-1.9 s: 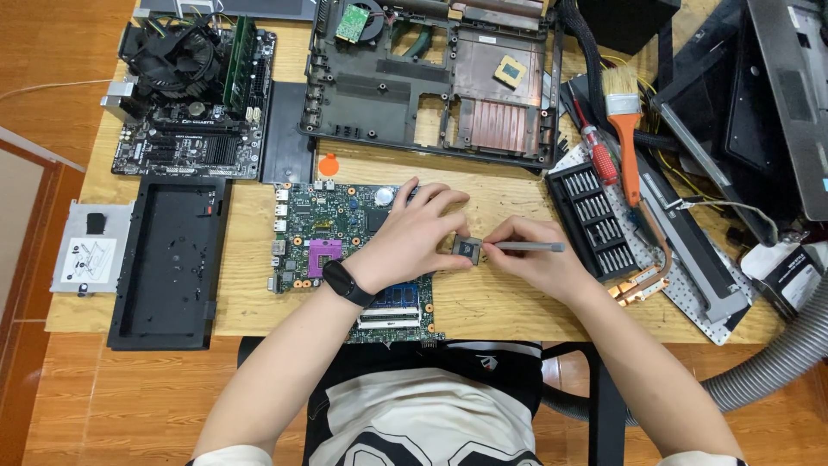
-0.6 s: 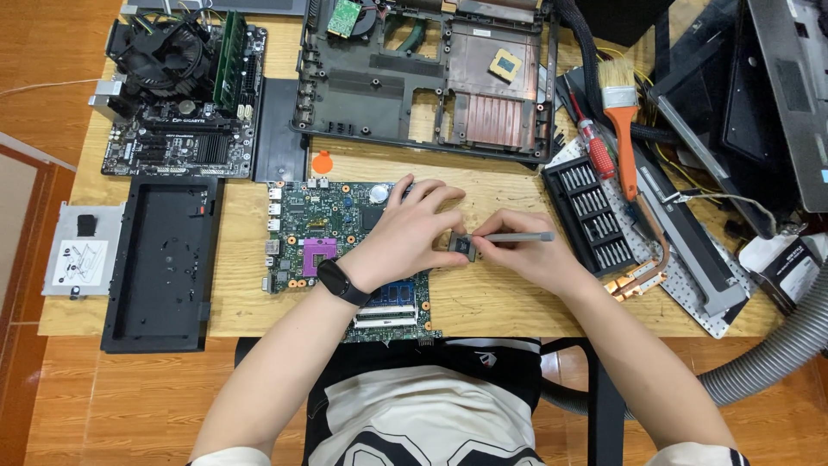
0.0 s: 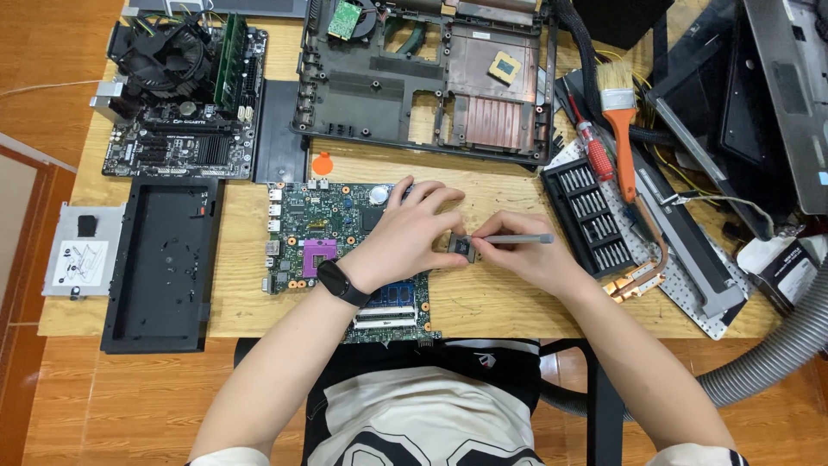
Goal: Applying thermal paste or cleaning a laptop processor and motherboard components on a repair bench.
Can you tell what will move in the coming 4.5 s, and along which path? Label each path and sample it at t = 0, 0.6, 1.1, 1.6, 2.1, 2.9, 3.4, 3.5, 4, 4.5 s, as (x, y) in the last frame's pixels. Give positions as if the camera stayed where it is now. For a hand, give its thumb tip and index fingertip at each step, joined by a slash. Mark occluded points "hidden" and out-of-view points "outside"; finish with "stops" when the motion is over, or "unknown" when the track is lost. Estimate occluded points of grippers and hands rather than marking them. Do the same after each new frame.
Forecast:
silver precision screwdriver: (512, 238) (515, 239) (519, 239) (523, 238) (531, 235) (515, 236) (514, 238) (515, 238) (512, 233) (489, 222)
right hand: (475, 246)/(477, 240) (477, 245)/(481, 241) (482, 246)/(486, 239) (484, 246)/(490, 242) (488, 243)/(494, 241) (478, 245)/(481, 242) (477, 248)/(479, 243) (477, 248)/(480, 243) (475, 243)/(477, 241) (463, 243)/(467, 237)

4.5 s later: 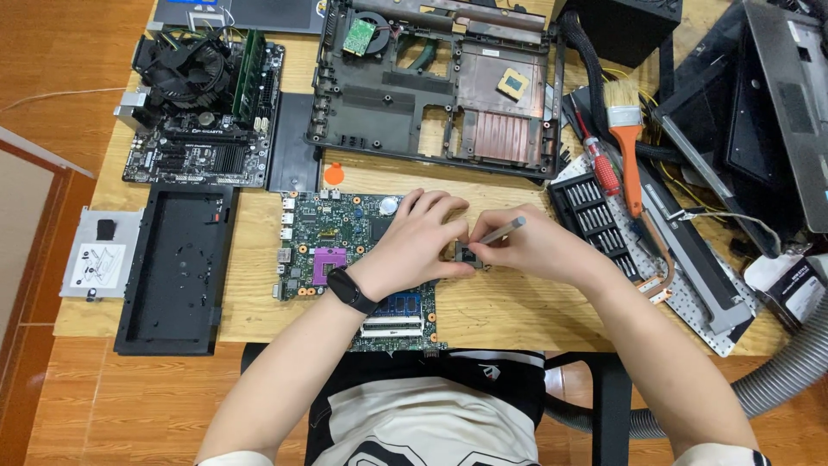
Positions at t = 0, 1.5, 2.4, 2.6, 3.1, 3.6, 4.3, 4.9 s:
right hand: (472, 253)/(476, 247) (484, 256)/(478, 249) (489, 260)/(483, 252) (483, 258)/(481, 251) stops

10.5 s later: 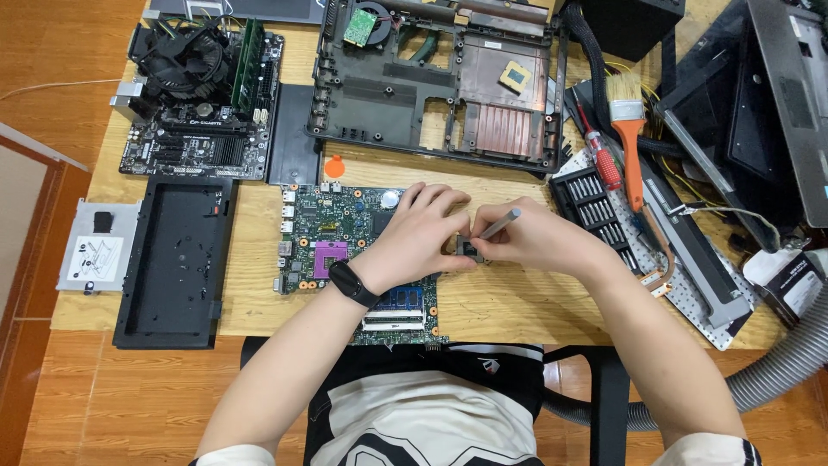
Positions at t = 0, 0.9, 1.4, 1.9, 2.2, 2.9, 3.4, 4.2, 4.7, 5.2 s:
silver precision screwdriver: (497, 227) (494, 229) (498, 224) (506, 225) (517, 232) (531, 237) (522, 241) stops
right hand: (474, 249)/(480, 243) (473, 250)/(480, 244) (476, 247)/(482, 242) (480, 248)/(487, 242) (484, 251)/(489, 246) (492, 247)/(490, 242) (484, 250)/(485, 246) stops

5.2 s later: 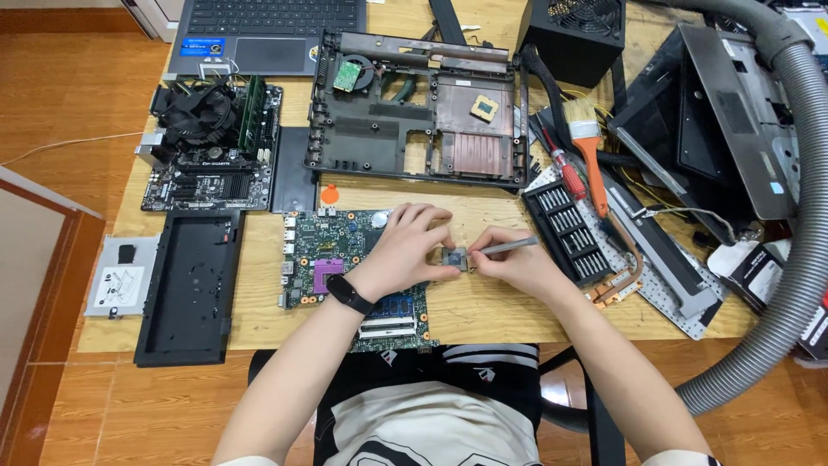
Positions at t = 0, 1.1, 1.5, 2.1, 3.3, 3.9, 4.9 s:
square green processor chip: (454, 259) (454, 258) (454, 257) (456, 259) (455, 258) (439, 216) (465, 249)
left hand: (456, 277)/(444, 248) (458, 276)/(444, 249) (457, 276)/(445, 249) (458, 275)/(447, 247) (458, 275)/(446, 247) (444, 228)/(433, 208) (462, 269)/(466, 231)
right hand: (473, 259)/(475, 257) (474, 258)/(475, 256) (474, 260)/(477, 257) (474, 259)/(476, 257) (474, 260)/(475, 258) (515, 236)/(498, 215) (483, 271)/(483, 231)

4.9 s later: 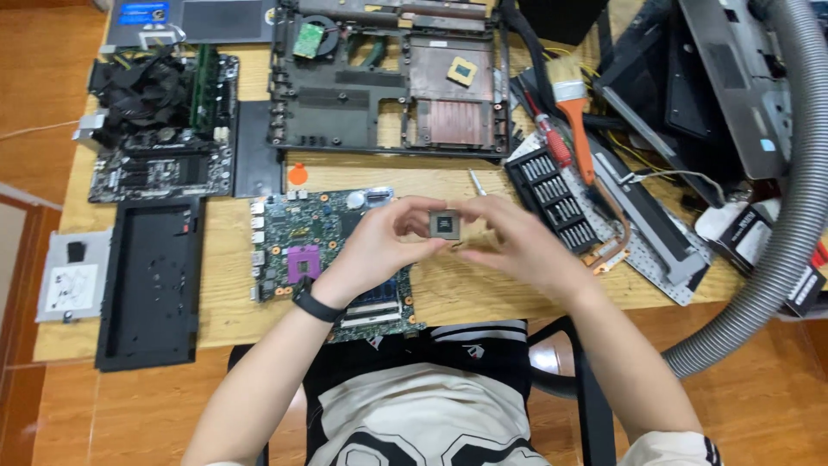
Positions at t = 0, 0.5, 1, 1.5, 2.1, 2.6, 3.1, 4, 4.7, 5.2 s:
square green processor chip: (444, 225) (501, 197) (555, 192) (546, 192) (491, 188) (453, 198) (465, 232) (465, 237) (391, 262) (411, 285)
orange-handled paintbrush: (574, 114) (628, 90) (665, 209) (641, 215) (583, 186) stops
green laptop motherboard with purple socket: (333, 254) (333, 254) (333, 254) (333, 254) (333, 254) (333, 254) (334, 260) (394, 244) stops
left hand: (442, 246)/(444, 206) (500, 214)/(509, 179) (548, 209)/(562, 178) (543, 210)/(556, 185) (488, 206)/(483, 171) (428, 198)/(461, 204) (226, 274)/(241, 252) (346, 273)/(318, 232) (390, 286)/(373, 249) (395, 311)/(382, 272)
right hand: (464, 247)/(463, 205) (602, 122)/(620, 113) (672, 202)/(656, 191) (633, 215)/(634, 189) (593, 182)/(585, 153) (456, 217)/(465, 174) (472, 244)/(458, 216) (466, 262)/(466, 222) (413, 279)/(402, 228) (419, 311)/(420, 268)

